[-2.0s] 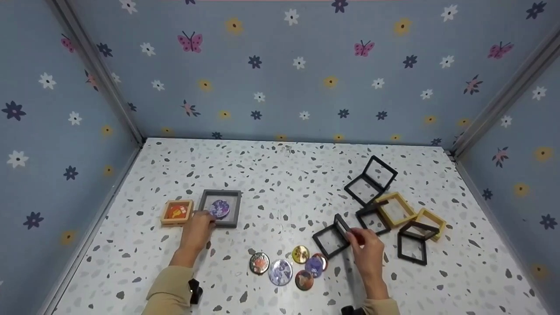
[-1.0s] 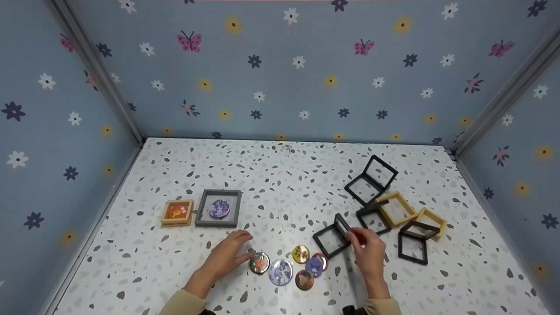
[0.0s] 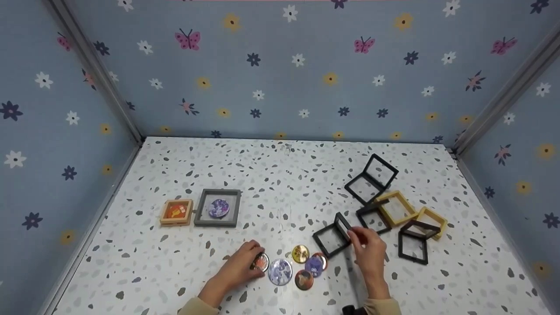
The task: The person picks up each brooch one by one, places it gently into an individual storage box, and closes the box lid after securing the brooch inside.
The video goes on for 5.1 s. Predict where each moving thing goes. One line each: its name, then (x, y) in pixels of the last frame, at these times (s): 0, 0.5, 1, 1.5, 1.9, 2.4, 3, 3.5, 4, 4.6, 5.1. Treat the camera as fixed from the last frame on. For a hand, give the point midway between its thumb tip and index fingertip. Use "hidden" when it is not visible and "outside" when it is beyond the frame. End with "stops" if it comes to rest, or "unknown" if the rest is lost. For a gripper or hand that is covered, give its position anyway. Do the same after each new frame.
dark round brooch with orange flower: (261, 262) (260, 262) (277, 252) (302, 248) (315, 245) (325, 241) hidden hidden hidden (331, 239) (330, 239)
left hand: (259, 257) (256, 258) (274, 247) (299, 242) (311, 241) (320, 238) (325, 240) (327, 242) (327, 241) (326, 232) (314, 236)

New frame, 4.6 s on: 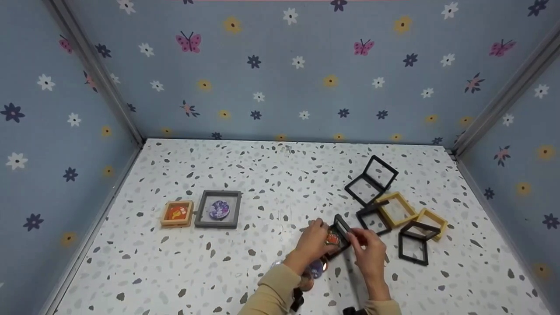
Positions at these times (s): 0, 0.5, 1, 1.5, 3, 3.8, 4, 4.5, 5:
left hand: (326, 234) (314, 237) (309, 236) (309, 236) (309, 235) (308, 230) (312, 232) (316, 241) (309, 243)
right hand: (344, 227) (343, 227) (343, 228) (339, 231) (319, 247) (326, 242) (334, 239) (359, 222) (374, 200)

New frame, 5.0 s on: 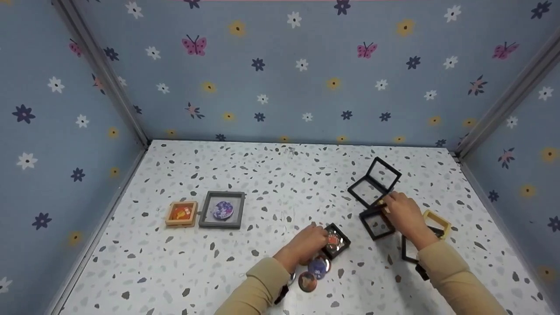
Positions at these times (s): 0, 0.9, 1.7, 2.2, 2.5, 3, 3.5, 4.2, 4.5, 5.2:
dark round brooch with orange flower: (333, 240) (323, 236) (311, 230) (302, 226) (296, 224) (286, 220) (277, 218) (267, 217) (263, 217) (261, 217)
small black hinged display box: (334, 241) (325, 236) (312, 230) (302, 226) (297, 223) (287, 221) (277, 219) (268, 218) (264, 218) (261, 218)
small black hinged display box: (377, 221) (377, 222) (368, 222) (360, 226) (357, 227) (353, 229) (345, 232) (332, 235) (328, 236) (324, 237)
left hand: (312, 244) (311, 238) (300, 232) (289, 227) (288, 223) (279, 221) (269, 219) (257, 220) stops
right hand: (377, 202) (378, 203) (372, 206) (366, 211) (363, 214) (358, 217) (350, 220) (336, 222) (332, 223) (329, 224)

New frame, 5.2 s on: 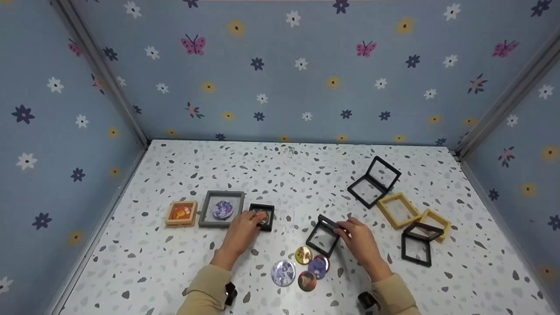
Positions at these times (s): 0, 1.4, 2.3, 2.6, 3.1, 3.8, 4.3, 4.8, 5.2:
yellow round brooch: (303, 255) (304, 256) (306, 254) (311, 251) (319, 241) (326, 239) stops
left hand: (255, 218) (298, 248) (300, 254) (306, 249) (313, 241) (317, 239) (320, 235) (315, 232) (305, 238)

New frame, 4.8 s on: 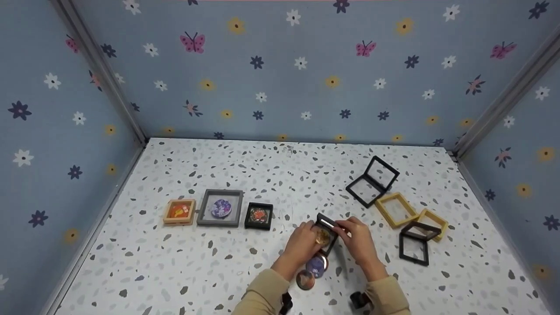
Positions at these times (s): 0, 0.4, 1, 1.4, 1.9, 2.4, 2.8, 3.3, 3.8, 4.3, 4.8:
yellow round brooch: (322, 237) (321, 237) (321, 237) (321, 237) (321, 237) (321, 237) (321, 237) (322, 236) (323, 237) (319, 236) (310, 233)
small black hinged display box: (325, 234) (322, 235) (321, 236) (321, 236) (321, 235) (320, 235) (321, 236) (322, 236) (324, 237) (319, 236) (311, 233)
left hand: (313, 231) (304, 237) (303, 240) (302, 239) (303, 238) (302, 238) (302, 237) (306, 235) (307, 236) (302, 237) (293, 234)
right hand: (328, 221) (327, 221) (323, 228) (320, 236) (316, 241) (316, 245) (316, 247) (320, 244) (336, 237) (356, 216) (368, 189)

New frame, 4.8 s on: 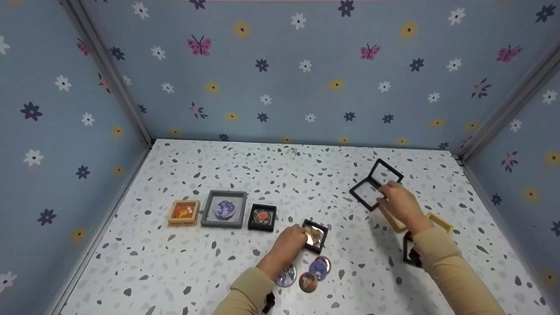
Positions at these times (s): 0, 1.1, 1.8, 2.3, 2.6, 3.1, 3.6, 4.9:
yellow round brooch: (313, 235) (302, 228) (299, 225) (298, 222) stops
small black hinged display box: (314, 235) (303, 229) (300, 225) (298, 222) stops
large black hinged display box: (376, 185) (376, 184) (374, 185) (371, 187) (367, 190) (361, 194) (356, 199) (349, 222)
left hand: (296, 236) (287, 231) (282, 229) (282, 224) (281, 223) (282, 222) (286, 237) (283, 271)
right hand: (372, 192) (391, 169) (388, 170) (385, 172) (381, 173) (374, 176) (368, 182) (362, 204)

